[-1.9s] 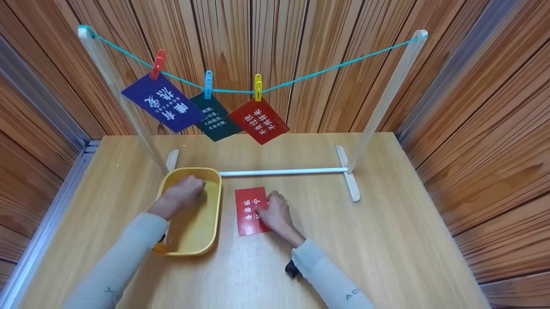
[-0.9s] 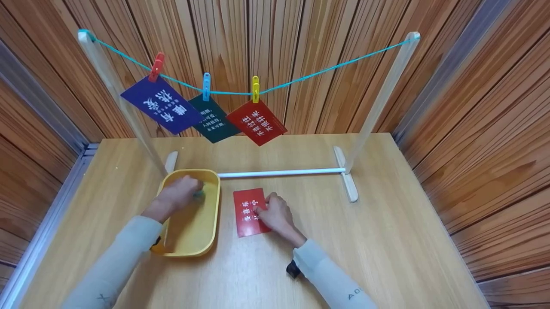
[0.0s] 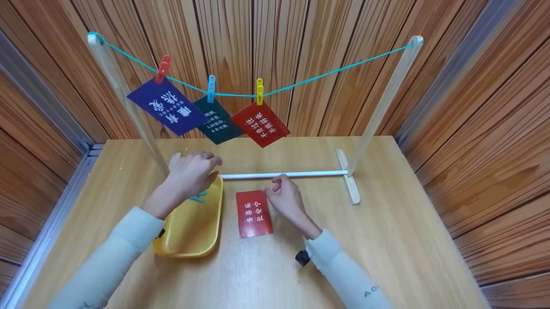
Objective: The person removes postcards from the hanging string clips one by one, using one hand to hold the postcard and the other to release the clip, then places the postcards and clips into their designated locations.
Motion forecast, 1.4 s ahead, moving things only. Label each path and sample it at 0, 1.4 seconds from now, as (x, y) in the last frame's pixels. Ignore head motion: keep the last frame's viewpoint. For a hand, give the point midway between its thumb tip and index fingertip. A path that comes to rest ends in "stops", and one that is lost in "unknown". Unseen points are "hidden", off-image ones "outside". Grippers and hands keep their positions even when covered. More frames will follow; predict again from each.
left hand: (225, 172) (259, 105)
right hand: (272, 185) (281, 136)

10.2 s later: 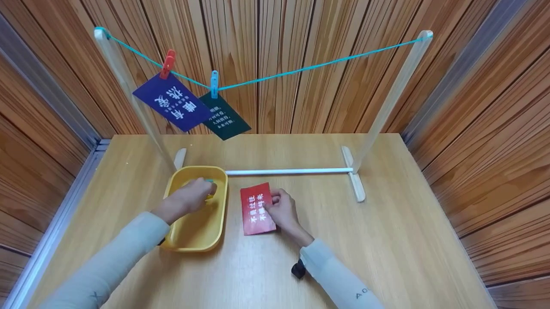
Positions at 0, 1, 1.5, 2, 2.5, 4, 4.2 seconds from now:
left hand: (214, 200) (207, 203) (205, 200) (205, 200) (208, 200) (221, 165) unknown
right hand: (270, 200) (272, 202) (271, 202) (271, 202) (273, 200) (259, 169) unknown

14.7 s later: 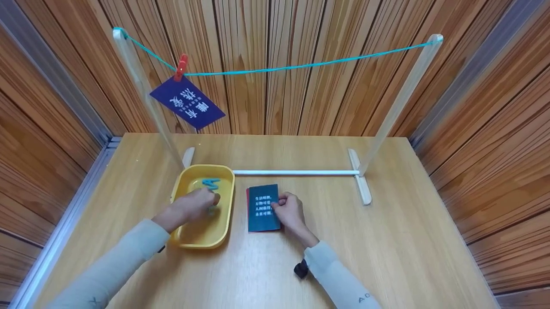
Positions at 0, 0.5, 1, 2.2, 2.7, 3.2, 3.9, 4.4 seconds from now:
left hand: (218, 208) (211, 210) (215, 211) (214, 209) (217, 210) (215, 206) (211, 177) unknown
right hand: (278, 201) (277, 201) (278, 202) (281, 200) (282, 194) (282, 191) (268, 179) unknown

